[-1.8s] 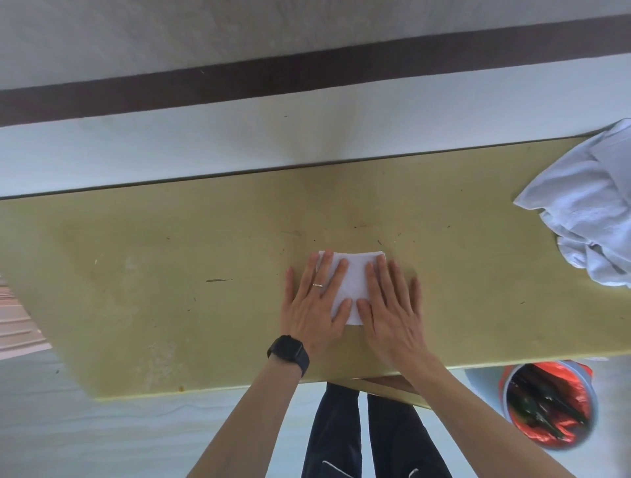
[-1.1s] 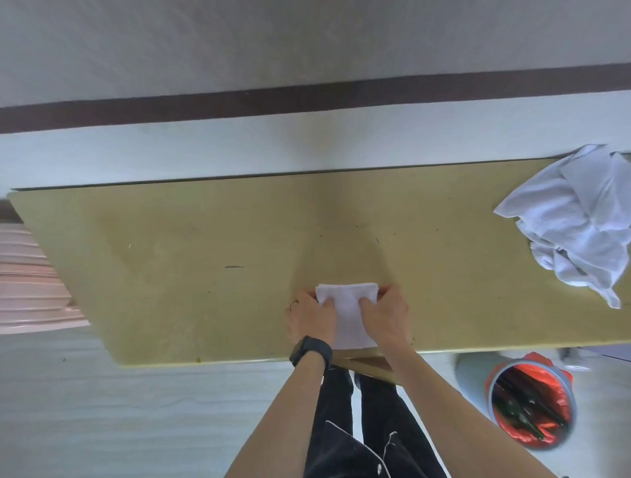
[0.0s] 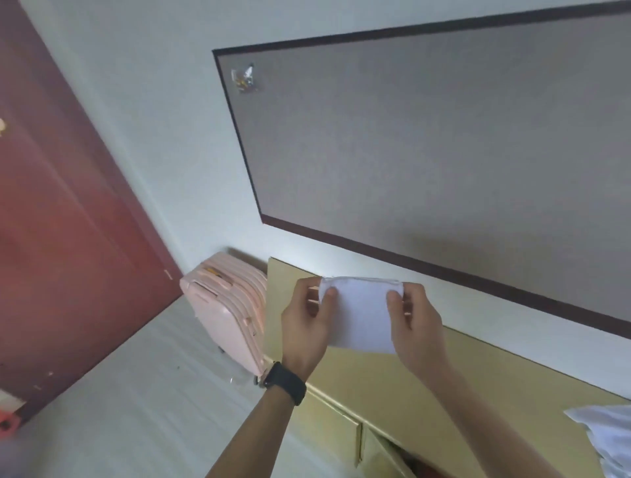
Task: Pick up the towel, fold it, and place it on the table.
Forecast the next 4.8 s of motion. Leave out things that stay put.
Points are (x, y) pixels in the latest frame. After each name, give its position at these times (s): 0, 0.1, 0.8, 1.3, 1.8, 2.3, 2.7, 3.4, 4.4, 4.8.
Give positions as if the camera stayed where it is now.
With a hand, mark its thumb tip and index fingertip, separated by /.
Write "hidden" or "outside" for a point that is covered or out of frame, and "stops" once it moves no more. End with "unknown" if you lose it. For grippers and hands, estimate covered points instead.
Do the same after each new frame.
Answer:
small white towel: (361, 314) (320, 343) hidden hidden hidden hidden hidden hidden hidden hidden
left hand: (332, 289)/(329, 287) (290, 312)/(287, 309) unknown
right hand: (392, 294)/(394, 305) (354, 309)/(357, 322) outside unknown

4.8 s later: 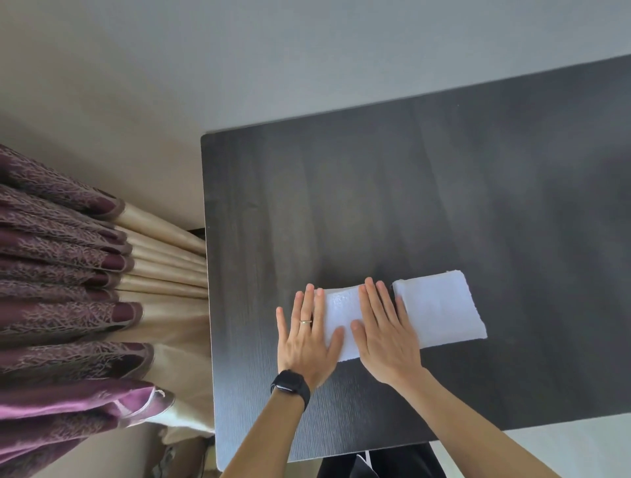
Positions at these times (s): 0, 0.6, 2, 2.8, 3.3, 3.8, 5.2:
small white towel: (344, 321) (376, 362) hidden hidden hidden hidden hidden
left hand: (338, 328)/(315, 292) (397, 285)/(400, 241) unknown
right hand: (359, 318)/(366, 288) (467, 310)/(456, 272) unknown

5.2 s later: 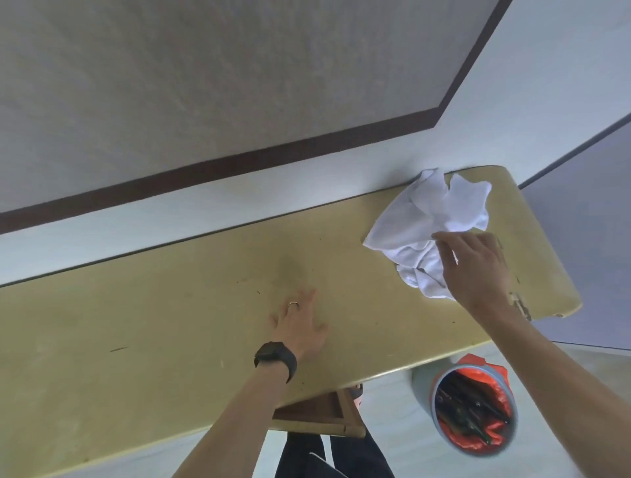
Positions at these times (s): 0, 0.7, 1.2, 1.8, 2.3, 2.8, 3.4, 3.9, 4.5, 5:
small white towel: (412, 223) (283, 357) (197, 310) (236, 344) (252, 368) (256, 353) (253, 357) (244, 341) (248, 339) (255, 356)
left hand: (329, 321)/(313, 284) (235, 360)/(244, 349) (83, 321)/(111, 306) (175, 417)/(183, 413) (189, 388)/(191, 386) (189, 342)/(194, 335) (196, 348)/(197, 343) (214, 389)/(211, 400) (218, 355)/(217, 356) (227, 422)/(241, 405)
right hand: (445, 243)/(439, 238) (315, 327)/(306, 322) (280, 265)/(276, 262) (315, 379)/(313, 376) (309, 356)/(308, 356) (301, 311)/(296, 309) (288, 339)/(297, 325) (245, 333)/(240, 309) (274, 398)/(276, 370) (291, 397)/(280, 388)

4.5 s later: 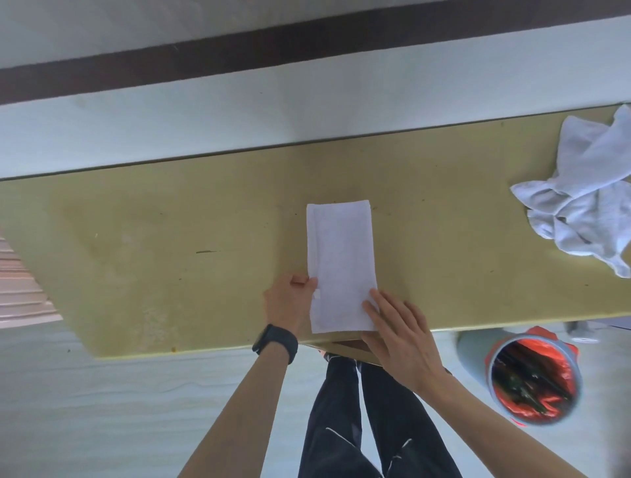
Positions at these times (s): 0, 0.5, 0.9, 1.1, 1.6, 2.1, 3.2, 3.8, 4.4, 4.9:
small white towel: (342, 266) (346, 285) (345, 281) (347, 266) (343, 251) (343, 251) (349, 250) (348, 293) (347, 303) (315, 307)
left hand: (311, 276)/(308, 277) (311, 344)/(330, 331) (322, 322)/(328, 315) (327, 280)/(325, 275) (315, 228)/(313, 232) (318, 222)/(312, 231) (341, 257)/(339, 227) (340, 302)/(332, 266) (323, 290)/(316, 287) (265, 319)/(268, 316)
right hand: (368, 330)/(371, 303) (383, 333)/(373, 322) (380, 330)/(373, 322) (379, 281)/(373, 281) (375, 221)/(372, 231) (378, 223)/(379, 230) (374, 253)/(376, 238) (361, 298)/(371, 266) (363, 287)/(374, 285) (355, 271)/(352, 270)

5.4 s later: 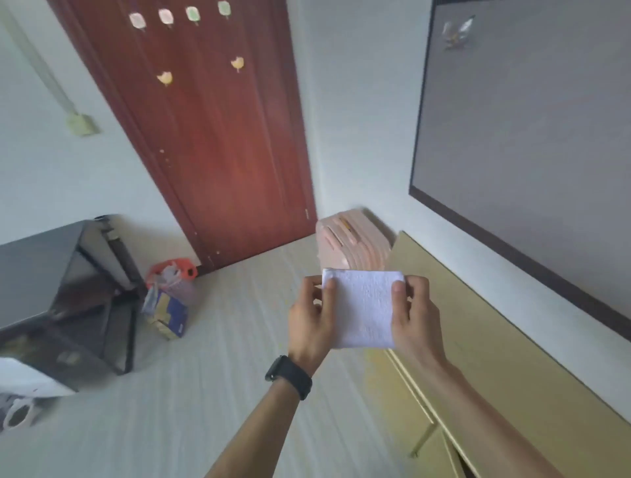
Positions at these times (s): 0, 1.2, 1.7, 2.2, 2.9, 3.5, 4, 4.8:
small white towel: (363, 309) outside outside outside outside outside stops
left hand: (330, 278)/(332, 288) outside outside outside outside outside outside outside
right hand: (397, 285)/(398, 292) outside outside outside outside outside outside outside

